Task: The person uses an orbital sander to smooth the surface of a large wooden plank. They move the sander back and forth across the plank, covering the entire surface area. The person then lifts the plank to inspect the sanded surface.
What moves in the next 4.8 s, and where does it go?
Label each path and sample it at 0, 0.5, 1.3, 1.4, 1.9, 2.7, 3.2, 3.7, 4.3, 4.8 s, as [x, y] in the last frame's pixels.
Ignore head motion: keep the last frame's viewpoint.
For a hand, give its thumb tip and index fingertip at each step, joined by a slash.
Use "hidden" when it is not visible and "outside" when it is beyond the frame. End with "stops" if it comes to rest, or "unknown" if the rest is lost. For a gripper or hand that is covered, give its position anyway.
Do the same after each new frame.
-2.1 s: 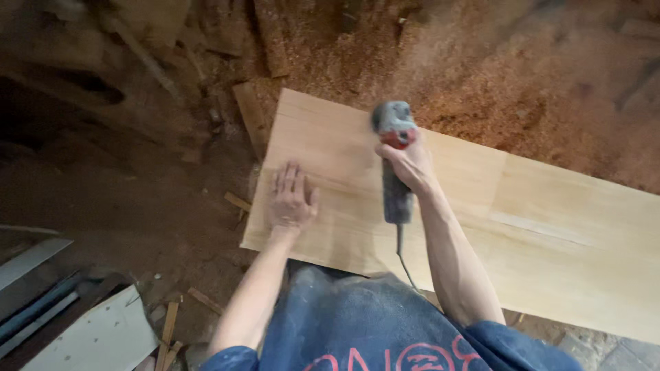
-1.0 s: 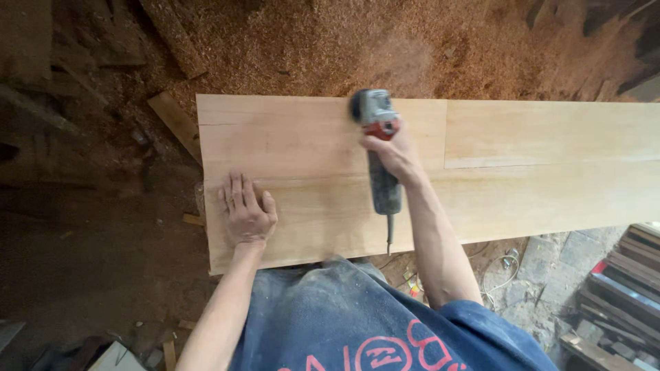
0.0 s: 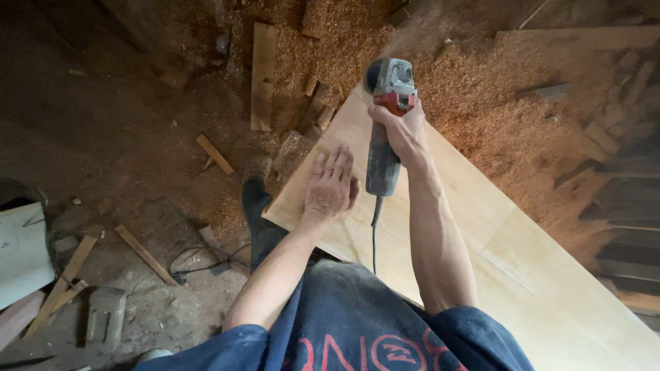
gray and red corded sander: [392, 109] [426, 143] [500, 216] [482, 205] [386, 140] [382, 166] [376, 168] [384, 206] [427, 268] [368, 225]
left hand: [355, 181]/[348, 153] [350, 179]/[343, 154] [354, 180]/[346, 153] [355, 179]/[346, 153] [351, 173]/[343, 149] [332, 164]/[317, 145] [334, 165]/[320, 143] [326, 171]/[317, 147] [329, 169]/[328, 151] [333, 105]/[330, 90]
right hand: [373, 110]/[383, 104] [407, 143]/[415, 139] [489, 207]/[496, 202] [467, 199]/[473, 191] [368, 143]/[391, 126] [363, 176]/[381, 151] [359, 174]/[381, 156] [369, 201]/[388, 194] [415, 260]/[423, 253] [353, 218]/[376, 215]

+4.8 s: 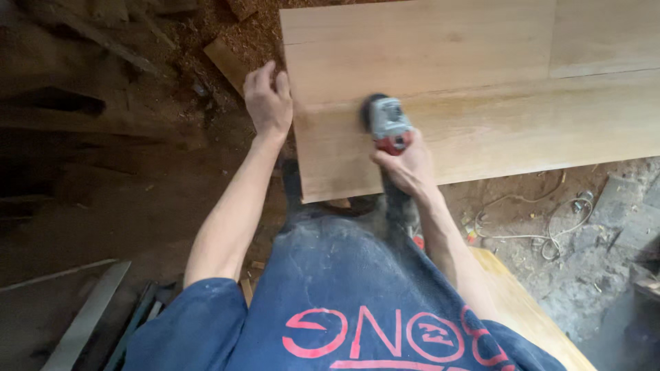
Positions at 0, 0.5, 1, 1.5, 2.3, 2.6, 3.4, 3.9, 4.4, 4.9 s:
gray and red corded sander: [394, 149] [325, 169] [399, 180] [373, 205] [365, 228] [449, 229] [338, 201] [387, 155] [346, 134] [513, 121]
left hand: [284, 75]/[273, 64] [308, 83]/[311, 59] [309, 97]/[309, 57] [311, 121]/[310, 59] [331, 131]/[319, 66] [333, 114]/[322, 69] [321, 102]/[327, 75] [295, 89]/[310, 75] [286, 85]/[280, 66] [342, 111]/[332, 85]
right hand: [375, 154]/[397, 134] [309, 177]/[335, 151] [381, 184]/[400, 168] [357, 211]/[381, 188] [352, 235]/[377, 208] [427, 224]/[447, 213] [322, 213]/[346, 182] [366, 157]/[381, 143] [325, 141]/[353, 120] [493, 122]/[499, 110]

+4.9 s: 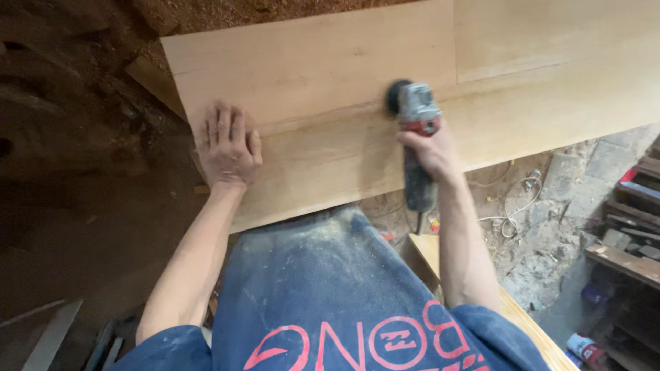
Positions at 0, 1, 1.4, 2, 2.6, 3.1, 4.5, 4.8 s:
gray and red corded sander: [420, 133] [244, 123] [272, 95] [325, 55] [219, 69] [405, 42] [475, 35] [468, 53]
left hand: [254, 135]/[237, 109] [207, 137]/[177, 124] [253, 132]/[226, 109] [256, 129]/[232, 107] [250, 132]/[224, 108] [246, 131]/[222, 111] [243, 130]/[221, 109] [243, 125]/[224, 107]
right hand: [401, 136]/[407, 122] [223, 139]/[245, 112] [253, 109]/[272, 90] [305, 60]/[319, 41] [201, 86]/[229, 51] [384, 49]/[390, 38] [455, 39]/[461, 27] [449, 52]/[457, 42]

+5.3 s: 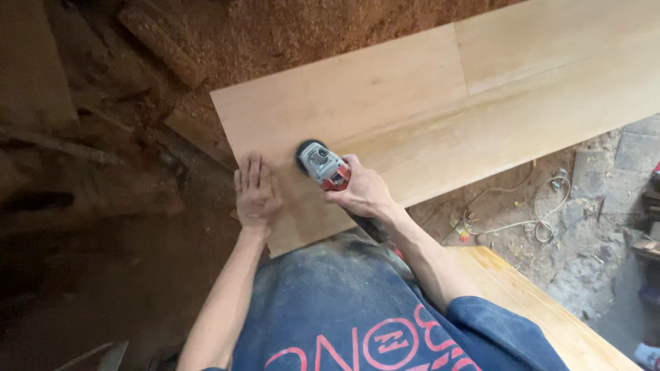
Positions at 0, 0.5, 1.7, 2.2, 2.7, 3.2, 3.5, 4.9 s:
gray and red corded sander: [338, 182] [373, 172] [412, 228] [325, 271] [355, 269] [362, 242] [400, 219] [460, 146]
left hand: [274, 175]/[264, 157] [285, 205]/[272, 183] [296, 177]/[282, 142] [298, 179]/[285, 142] [298, 183]/[286, 144] [295, 190]/[282, 158] [300, 193]/[281, 161] [397, 154]/[376, 128]
right hand: [333, 192]/[349, 161] [354, 177]/[364, 160] [392, 230]/[409, 213] [309, 282]/[330, 244] [339, 278]/[361, 248] [347, 249]/[373, 227] [384, 222]/[410, 204] [451, 153]/[464, 134]

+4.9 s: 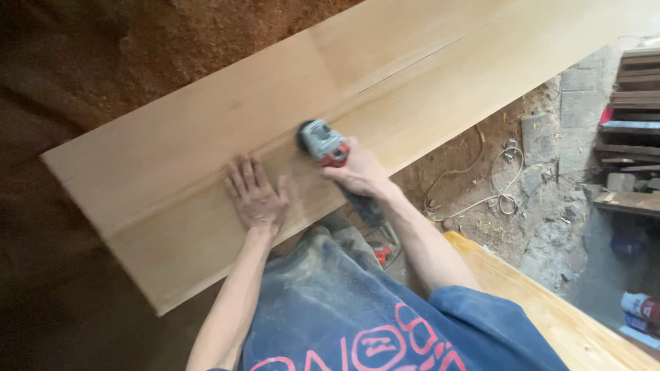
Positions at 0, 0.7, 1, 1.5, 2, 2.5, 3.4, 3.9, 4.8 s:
gray and red corded sander: [336, 160] [436, 151] [427, 159] [296, 214] [375, 178] [380, 206] [486, 114] [495, 98] [351, 133]
left hand: [283, 178]/[252, 157] [315, 158]/[287, 132] [330, 202]/[314, 173] [224, 215]/[191, 202] [209, 212]/[170, 202] [259, 192]/[213, 181] [369, 139]/[341, 112] [363, 139]/[344, 114] [302, 150]/[272, 142]
right hand: [325, 171]/[342, 145] [424, 157]/[435, 140] [411, 164]/[427, 146] [292, 230]/[302, 196] [358, 190]/[365, 175] [373, 221]/[385, 190] [476, 124]/[480, 109] [482, 105]/[482, 95] [351, 144]/[358, 117]

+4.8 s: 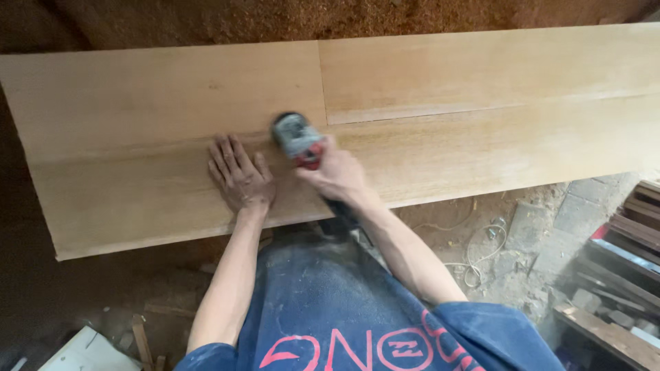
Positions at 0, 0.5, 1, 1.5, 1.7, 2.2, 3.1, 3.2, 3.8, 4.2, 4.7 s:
gray and red corded sander: [310, 160] [332, 122] [276, 132] [443, 164] [472, 184] [444, 229] [298, 245] [265, 248] [217, 243] [408, 230] [585, 205]
left hand: [260, 155]/[232, 135] [266, 154]/[233, 134] [253, 158]/[223, 143] [272, 157]/[246, 132] [283, 162]/[257, 127] [325, 200]/[316, 168] [200, 239]/[176, 224] [181, 243]/[162, 227] [111, 246]/[94, 229] [328, 190]/[319, 165] [428, 174]/[413, 143]
right hand: [303, 171]/[326, 146] [313, 128]/[322, 112] [257, 143]/[286, 120] [427, 162]/[438, 151] [460, 180]/[467, 176] [433, 234]/[450, 220] [281, 259]/[309, 221] [249, 263]/[276, 224] [210, 264]/[234, 225] [395, 242]/[416, 218] [574, 203]/[585, 195]

